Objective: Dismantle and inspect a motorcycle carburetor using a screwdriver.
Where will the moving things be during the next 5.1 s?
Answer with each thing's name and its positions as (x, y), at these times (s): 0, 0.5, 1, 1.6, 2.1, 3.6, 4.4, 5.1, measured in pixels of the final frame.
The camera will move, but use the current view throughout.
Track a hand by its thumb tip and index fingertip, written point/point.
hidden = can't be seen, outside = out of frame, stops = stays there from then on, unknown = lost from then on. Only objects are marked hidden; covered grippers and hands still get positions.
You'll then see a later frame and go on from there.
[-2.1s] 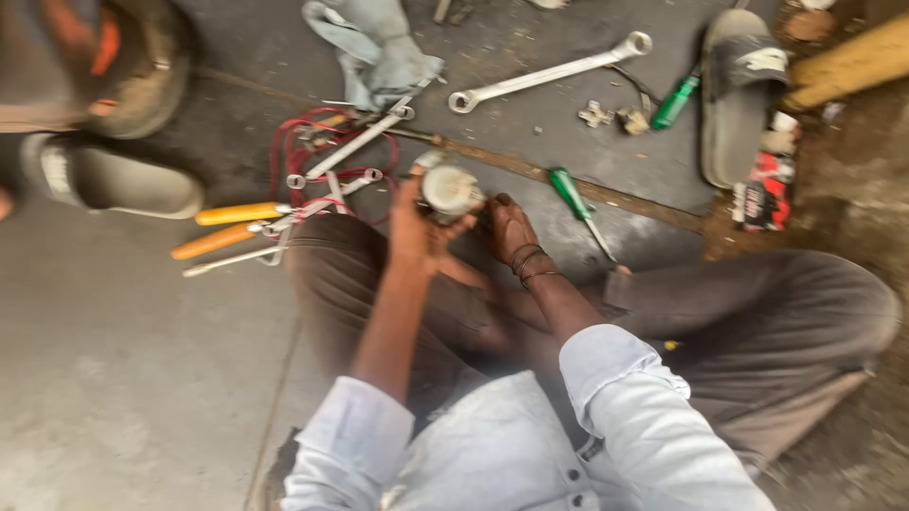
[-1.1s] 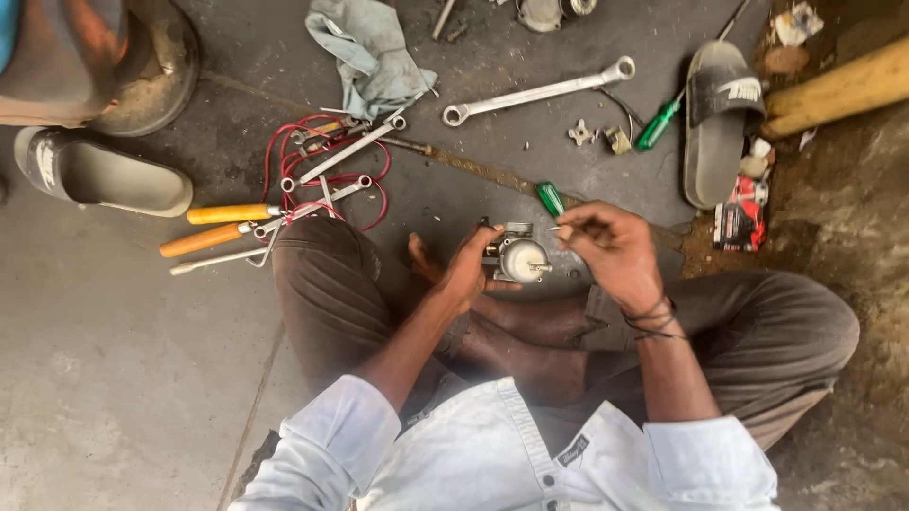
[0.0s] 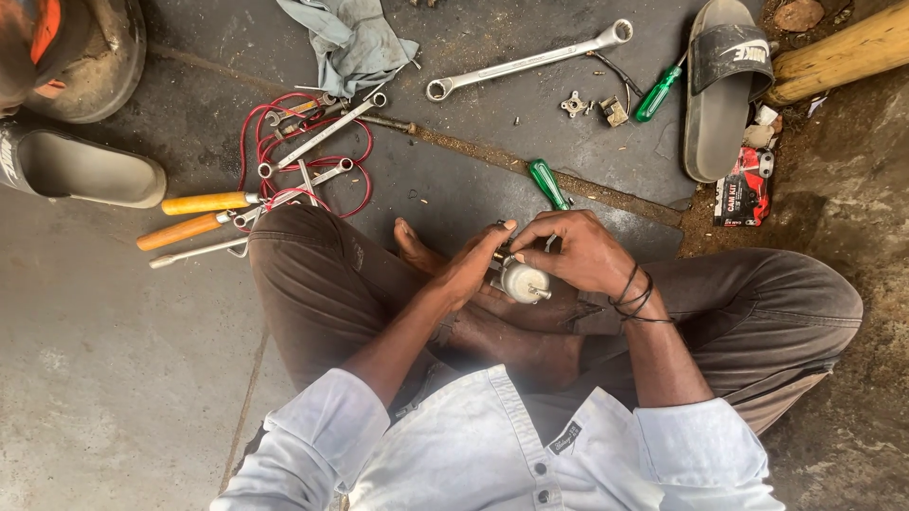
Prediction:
silver metal carburetor: (523, 280) (505, 263) (491, 245) (495, 236) (496, 232) (498, 243) (496, 230) (487, 238)
large green-handled screwdriver: (554, 194) (554, 194) (554, 194) (554, 194) (554, 194) (566, 198) (598, 226) (610, 209)
left hand: (507, 221)/(520, 238) (498, 215)/(508, 228) (485, 212)/(502, 223) (483, 209)/(495, 214) (487, 212)/(494, 214) (476, 224)/(485, 219) (476, 210)/(480, 209) (471, 219)/(475, 215)
right hand: (519, 261)/(512, 249) (513, 254)/(514, 242) (500, 236)/(509, 228) (502, 239)/(512, 222) (505, 235)/(512, 222) (557, 219)/(565, 205) (565, 248)/(582, 229) (596, 228)/(598, 205)

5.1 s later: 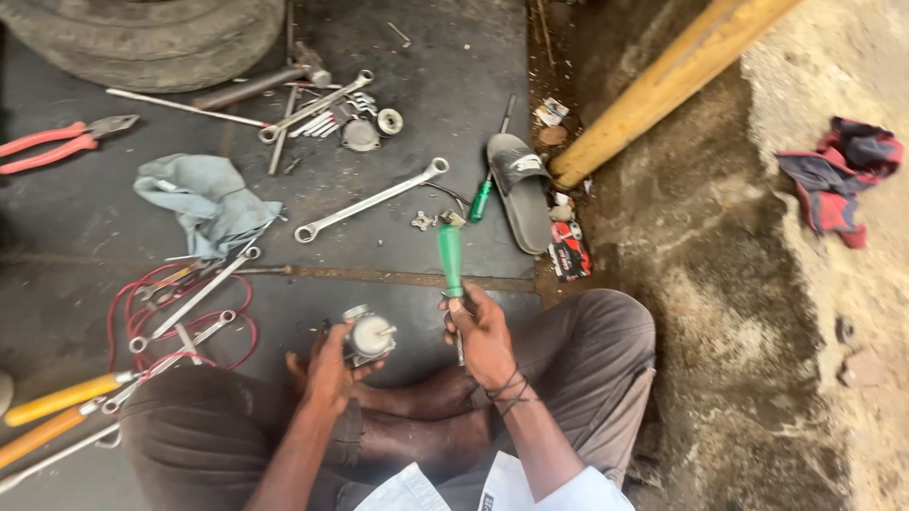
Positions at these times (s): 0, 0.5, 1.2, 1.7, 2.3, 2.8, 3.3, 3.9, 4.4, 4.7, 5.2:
silver metal carburetor: (369, 336) (367, 336) (308, 315) (316, 315) (301, 304) (314, 307) (302, 301) (295, 307) (291, 309) (302, 305) (320, 303)
large green-handled screwdriver: (453, 284) (446, 276) (389, 359) (403, 357) (368, 391) (363, 400) (357, 387) (358, 405) (357, 401) (352, 408) (362, 402)
left hand: (349, 324)/(355, 319) (346, 320)/(361, 318) (262, 309)/(302, 293) (263, 316)/(314, 295) (262, 316)/(314, 310) (267, 316)/(319, 308) (257, 310)/(309, 306) (251, 320)/(300, 317) (246, 320)/(296, 319) (256, 317)/(298, 316) (278, 313)/(314, 317)
right hand: (451, 302)/(448, 283) (450, 293)/(443, 314) (399, 363)/(409, 370) (415, 363)/(417, 352) (380, 394)/(386, 415) (369, 409)/(376, 429) (426, 408)/(419, 413) (419, 428)/(405, 415) (418, 464)/(388, 438) outside/(369, 451) (388, 435)/(386, 414)

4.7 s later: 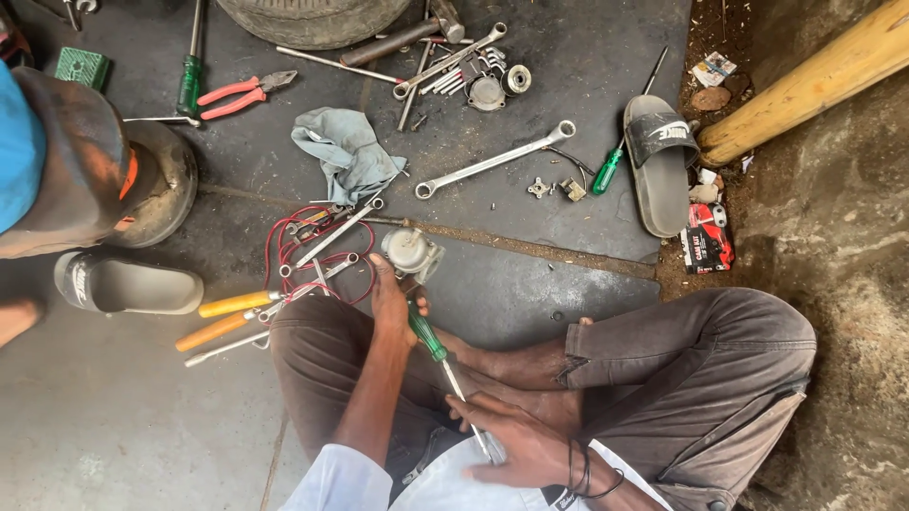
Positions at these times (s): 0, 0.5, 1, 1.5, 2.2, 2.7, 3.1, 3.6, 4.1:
silver metal carburetor: (409, 254) (424, 255) (459, 273) (439, 272) (469, 294) stops
large green-handled screwdriver: (439, 353) (448, 351) (457, 357) (572, 303) (532, 279) (529, 279) (533, 280) (531, 275) (531, 290)
left hand: (370, 256)/(404, 264) (388, 256)/(417, 267) (422, 267)/(438, 274) (394, 262)/(447, 264) (451, 274)/(464, 283) stops
right hand: (468, 476)/(448, 395) (467, 387)/(468, 368) (460, 370)/(452, 366) (551, 316)/(541, 304) (511, 292)/(521, 274) (503, 294)/(515, 275) (503, 294)/(522, 279) (509, 288)/(514, 265) (503, 296)/(504, 276)

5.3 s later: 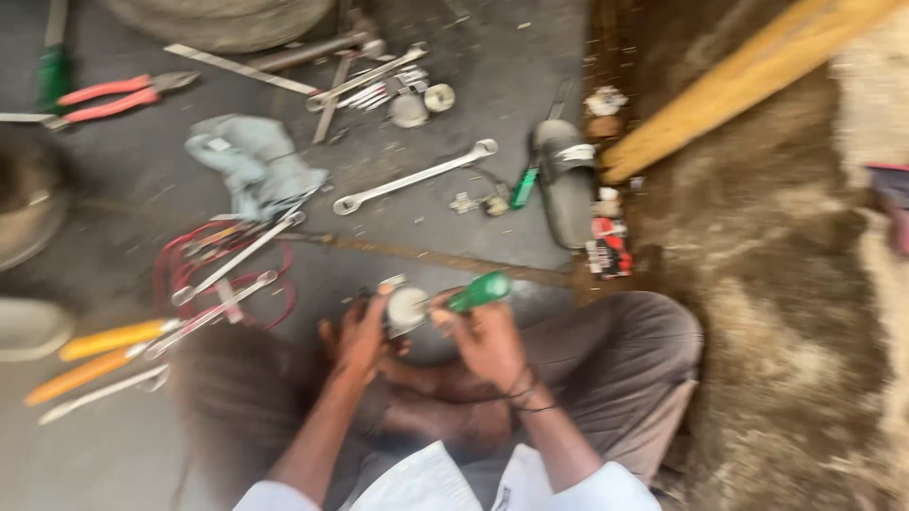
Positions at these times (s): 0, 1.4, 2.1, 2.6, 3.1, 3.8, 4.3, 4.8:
silver metal carburetor: (405, 307) (413, 304) (413, 304) (413, 303) (415, 301) (416, 305) (426, 314) (433, 325)
large green-handled screwdriver: (467, 297) (462, 287) (464, 284) (470, 275) (474, 289) (484, 294) (517, 296) (485, 308)
left hand: (382, 288)/(383, 294) (389, 287)/(395, 297) (395, 290)/(396, 300) (389, 287)/(395, 296) (392, 284)/(397, 295) (393, 289)/(397, 293) (396, 289)/(405, 295) (413, 296)/(419, 303)
right hand: (442, 318)/(436, 311) (441, 310)/(435, 303) (443, 307)/(445, 301) (448, 303)/(438, 293) (442, 308)/(441, 302) (441, 308)/(449, 309) (469, 298)/(481, 286) (442, 315)/(451, 307)

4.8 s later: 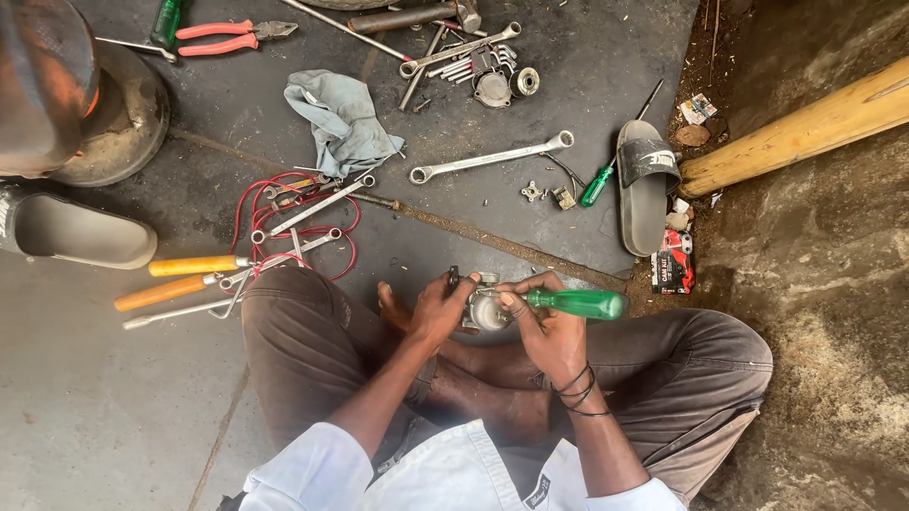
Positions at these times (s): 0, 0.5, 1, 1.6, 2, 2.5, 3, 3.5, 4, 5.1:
silver metal carburetor: (486, 307) (469, 311) (451, 307) (481, 303) (483, 295) (492, 296) (487, 292) (491, 301) stops
large green-handled screwdriver: (551, 299) (516, 292) (501, 285) (529, 288) (524, 289) (542, 263) (531, 282) (552, 284) (551, 274) (552, 265)
left hand: (474, 274)/(473, 282) (460, 285)/(447, 285) (445, 282)/(450, 286) (472, 273)/(476, 277) stops
right hand: (506, 297)/(516, 292) (490, 299)/(489, 291) (491, 293)/(488, 275) (502, 292)/(498, 282) (501, 288)/(504, 284) (506, 279)/(509, 272) (499, 281)/(506, 278) (513, 289)/(508, 283) (510, 286)/(506, 278) (508, 278)/(507, 270)

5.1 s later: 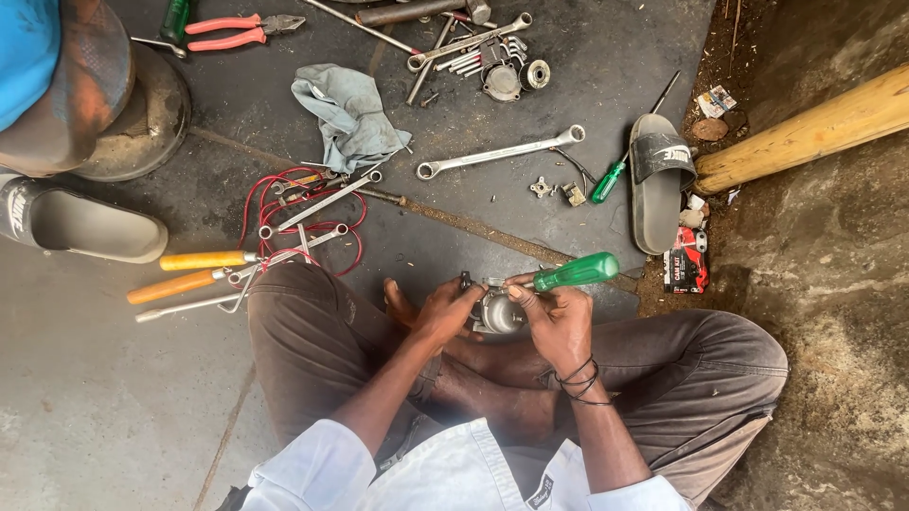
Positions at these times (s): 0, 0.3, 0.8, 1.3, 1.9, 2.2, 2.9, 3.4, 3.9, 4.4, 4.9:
silver metal carburetor: (497, 311) (497, 310) (496, 309) (494, 309) (491, 312) (491, 314) (472, 293) (486, 288) (491, 294) stops
large green-handled screwdriver: (557, 277) (556, 278) (555, 277) (552, 278) (551, 284) (539, 285) (507, 260) (521, 257) (519, 251) (526, 255) (528, 261)
left hand: (481, 284)/(480, 288) (482, 284)/(481, 289) (482, 284)/(481, 290) (480, 283)/(480, 292) (478, 284)/(477, 289) (478, 286)/(476, 294) (459, 272)/(466, 274) (478, 296)/(482, 286) (478, 301)/(482, 288) (481, 279)/(474, 287) (481, 278)/(479, 286)
right hand: (513, 289)/(512, 282) (510, 290)/(511, 282) (510, 290)/(510, 281) (508, 289)/(508, 281) (504, 292)/(506, 286) (498, 295)/(502, 288) (482, 274)/(485, 268) (494, 269)/(489, 258) (504, 271)/(496, 265) (507, 274)/(503, 261) (508, 282)/(505, 265)

